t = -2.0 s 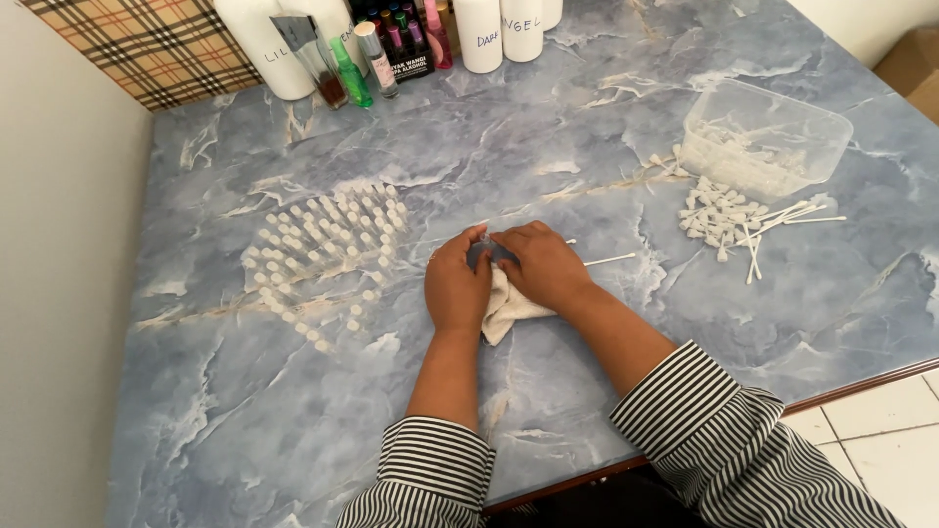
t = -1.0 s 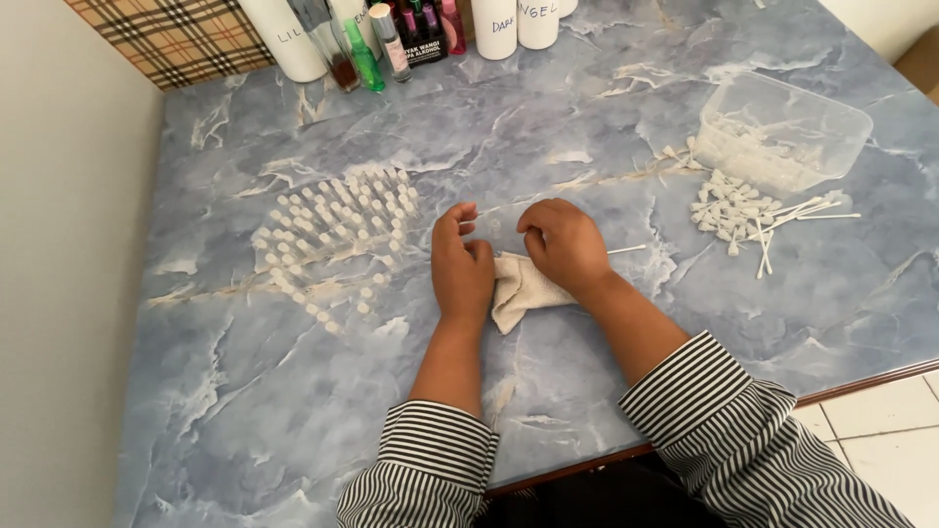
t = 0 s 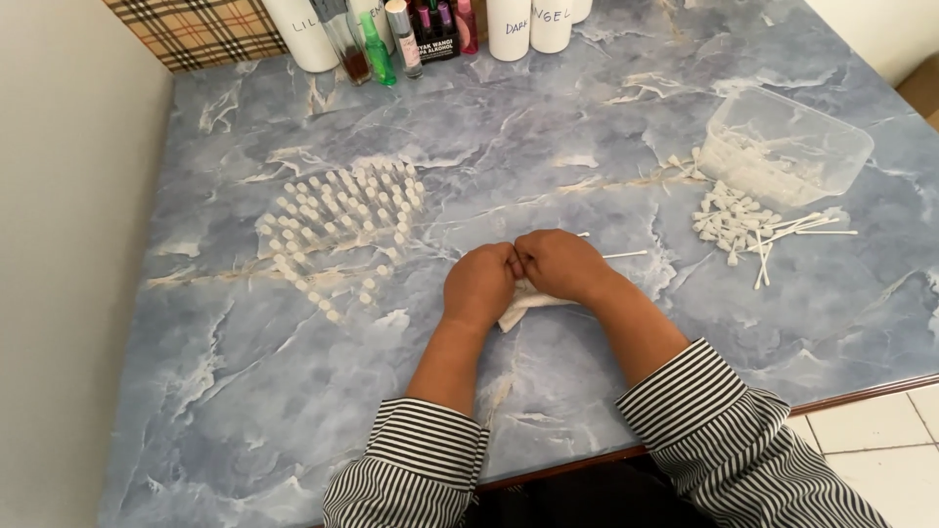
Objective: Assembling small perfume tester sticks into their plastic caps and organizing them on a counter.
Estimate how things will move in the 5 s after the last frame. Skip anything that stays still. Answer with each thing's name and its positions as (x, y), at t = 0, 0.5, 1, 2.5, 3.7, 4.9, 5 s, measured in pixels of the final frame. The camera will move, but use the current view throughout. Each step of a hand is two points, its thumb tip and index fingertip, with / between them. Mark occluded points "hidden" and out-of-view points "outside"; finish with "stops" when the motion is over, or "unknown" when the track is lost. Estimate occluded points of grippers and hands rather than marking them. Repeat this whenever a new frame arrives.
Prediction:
translucent cap with tester stick: hidden hidden hidden hidden (550, 279) (513, 260) (514, 258)
left hand: (505, 265)/(516, 279) (505, 265)/(514, 278) (507, 263)/(516, 277) (691, 217)/(690, 207) (552, 288)/(550, 279) (519, 270)/(514, 258) (519, 271)/(517, 259)
right hand: (529, 260)/(530, 268) (530, 262)/(528, 269) (529, 261)/(524, 266) (701, 213)/(696, 210) (553, 276)/(556, 273) (536, 279)/(529, 272) (536, 277)/(530, 270)

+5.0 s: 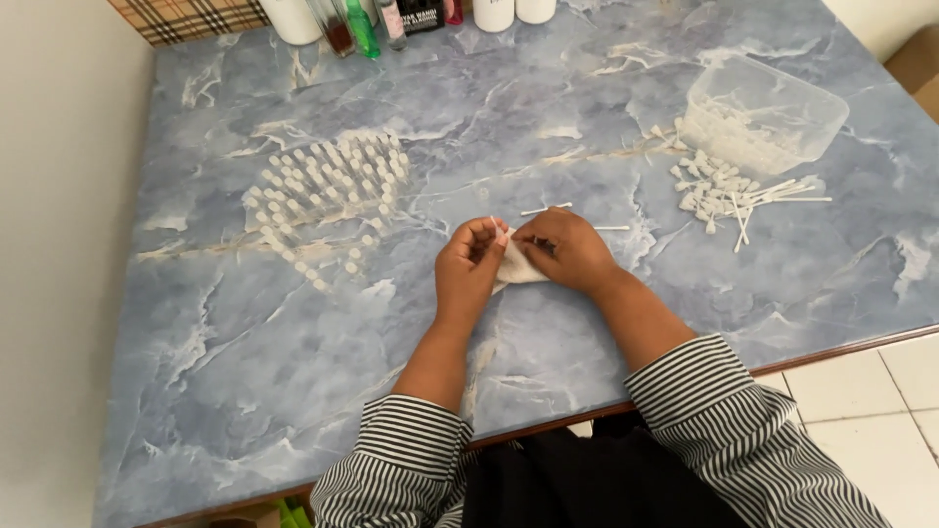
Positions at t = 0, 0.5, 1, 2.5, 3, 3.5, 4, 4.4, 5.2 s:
translucent cap with tester stick: (499, 226) (489, 220) (496, 220) (480, 224) (482, 225) (484, 227) (485, 229) (486, 228) (468, 219)
white cotton swab: (546, 208) (546, 208) (541, 210) (510, 228) (510, 230) (509, 231) (510, 231) (510, 232) (541, 213)
left hand: (504, 238)/(502, 226) (496, 232)/(492, 218) (498, 232)/(497, 219) (490, 227)/(484, 218) (495, 231)/(487, 218) (498, 233)/(492, 221) (501, 234)/(494, 222) (501, 234)/(495, 223) (475, 226)/(474, 213)
right hand: (521, 246)/(516, 239) (553, 213)/(543, 198) (549, 227)/(540, 203) (516, 228)/(519, 232) (517, 228)/(517, 230) (515, 232)/(516, 232) (515, 231)/(517, 231) (514, 233)/(516, 234) (546, 218)/(547, 212)

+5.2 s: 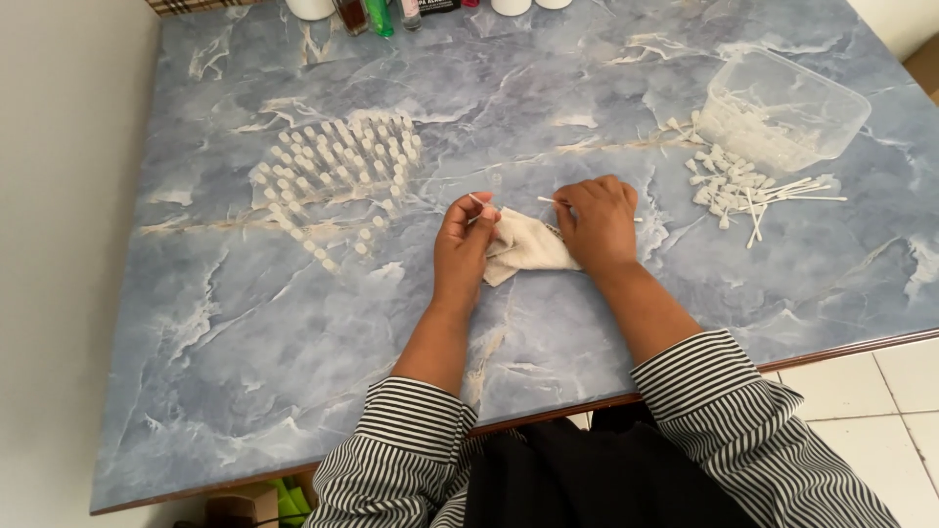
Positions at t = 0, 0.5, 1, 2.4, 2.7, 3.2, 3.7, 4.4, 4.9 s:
cream cloth: (525, 246) (514, 246) (524, 218) (533, 245) (535, 248) (527, 268) stops
translucent cap with tester stick: (481, 204) (477, 206) (503, 213) (510, 217) (510, 218) (504, 207) (521, 212) (506, 172) (500, 179)
white cotton swab: (553, 201) hidden hidden hidden hidden (586, 208) stops
left hand: (488, 211)/(487, 198) (480, 210)/(482, 197) (504, 217)/(500, 206) (520, 240)/(518, 210) (523, 240)/(519, 212) (501, 216)/(496, 205) (520, 217)/(510, 206) (502, 199)/(497, 169) (505, 200)/(500, 181)
right hand: (558, 206)/(559, 200) (507, 254)/(509, 227) (542, 211)/(539, 209) (532, 221)/(547, 194) (531, 225)/(540, 202) (516, 244)/(520, 227) (513, 219)/(520, 196) (515, 182)/(512, 168) (510, 180)/(500, 167)

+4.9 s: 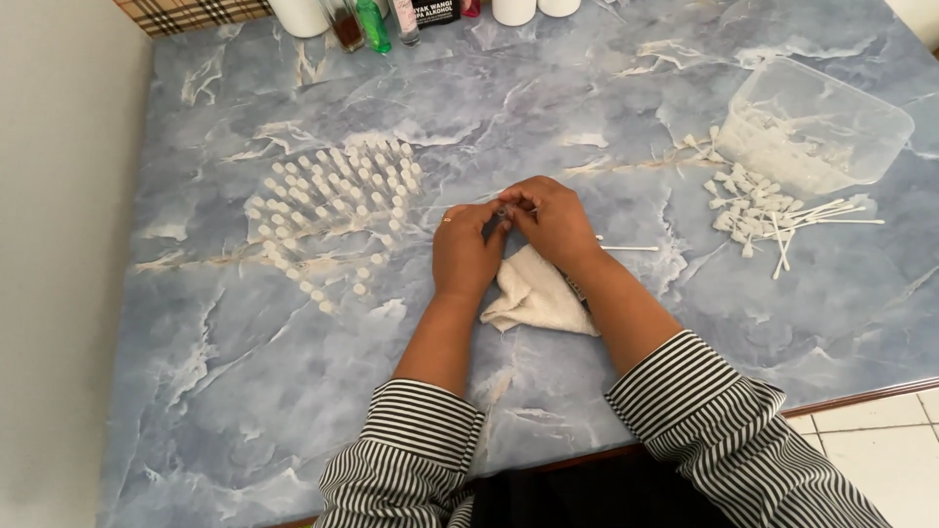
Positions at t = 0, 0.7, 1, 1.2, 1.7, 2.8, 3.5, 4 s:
small clear tester vial: (500, 219) (506, 218) (507, 219) (507, 218) (502, 221) (499, 221) (507, 198) (504, 199)
translucent cap with tester stick: (503, 208) (513, 202) (510, 202) (511, 204) (503, 209) (498, 211) (510, 186) (505, 186)
left hand: (509, 230)/(504, 209) (517, 230)/(511, 210) (519, 232)/(510, 215) (517, 231)/(510, 211) (513, 233)/(508, 220) (504, 232)/(504, 223) (483, 200)/(501, 195) (498, 206)/(507, 224)
right hand: (514, 209)/(504, 196) (531, 190)/(513, 180) (511, 195)/(510, 180) (513, 197)/(512, 184) (501, 214)/(499, 202) (502, 223)/(500, 211) (503, 218)/(514, 158) (503, 221)/(505, 163)

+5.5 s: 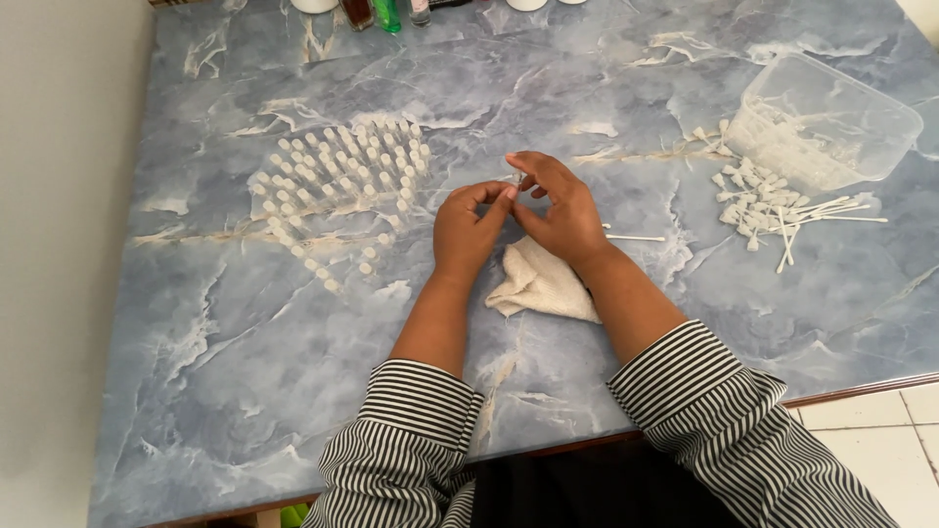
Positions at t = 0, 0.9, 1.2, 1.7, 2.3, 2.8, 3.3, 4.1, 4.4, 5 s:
left hand: (513, 191)/(514, 193) (512, 200)/(501, 173) (514, 200)/(507, 173) (517, 203)/(508, 182) (517, 201)/(509, 174) (509, 196)/(503, 169) (512, 196)/(514, 178) stops

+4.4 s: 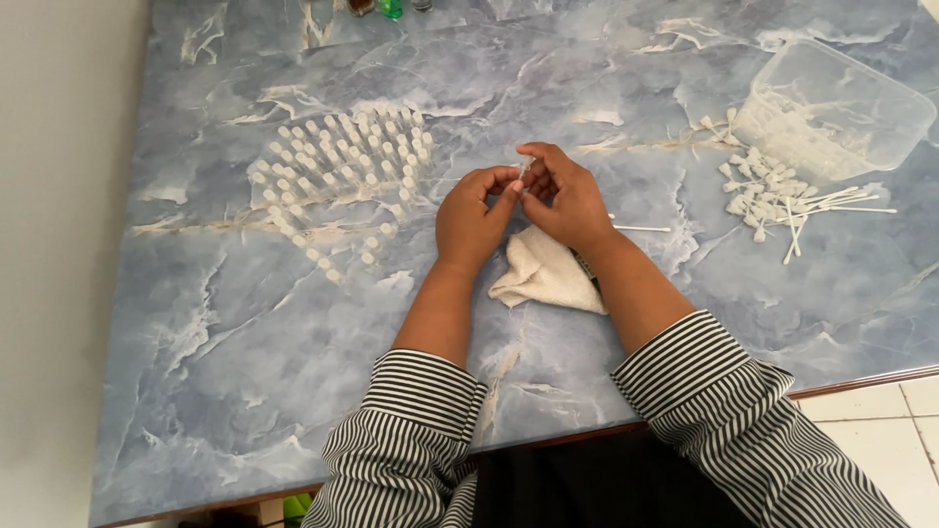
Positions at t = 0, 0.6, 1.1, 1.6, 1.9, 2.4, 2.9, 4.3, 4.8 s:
left hand: (521, 187)/(519, 175) (517, 182)/(517, 172) (510, 181)/(514, 162) (510, 179)/(516, 168) (510, 172)/(518, 166) (507, 170)/(520, 167) (509, 175)/(519, 169) (508, 177)/(512, 161) (509, 185)/(505, 170)
right hand: (521, 196)/(519, 151) (528, 183)/(522, 151) (519, 183)/(531, 176) (519, 184)/(529, 174) (517, 181)/(523, 165) (517, 181)/(519, 170) (518, 182)/(520, 169) (529, 169)/(528, 150) (516, 175)/(522, 161)

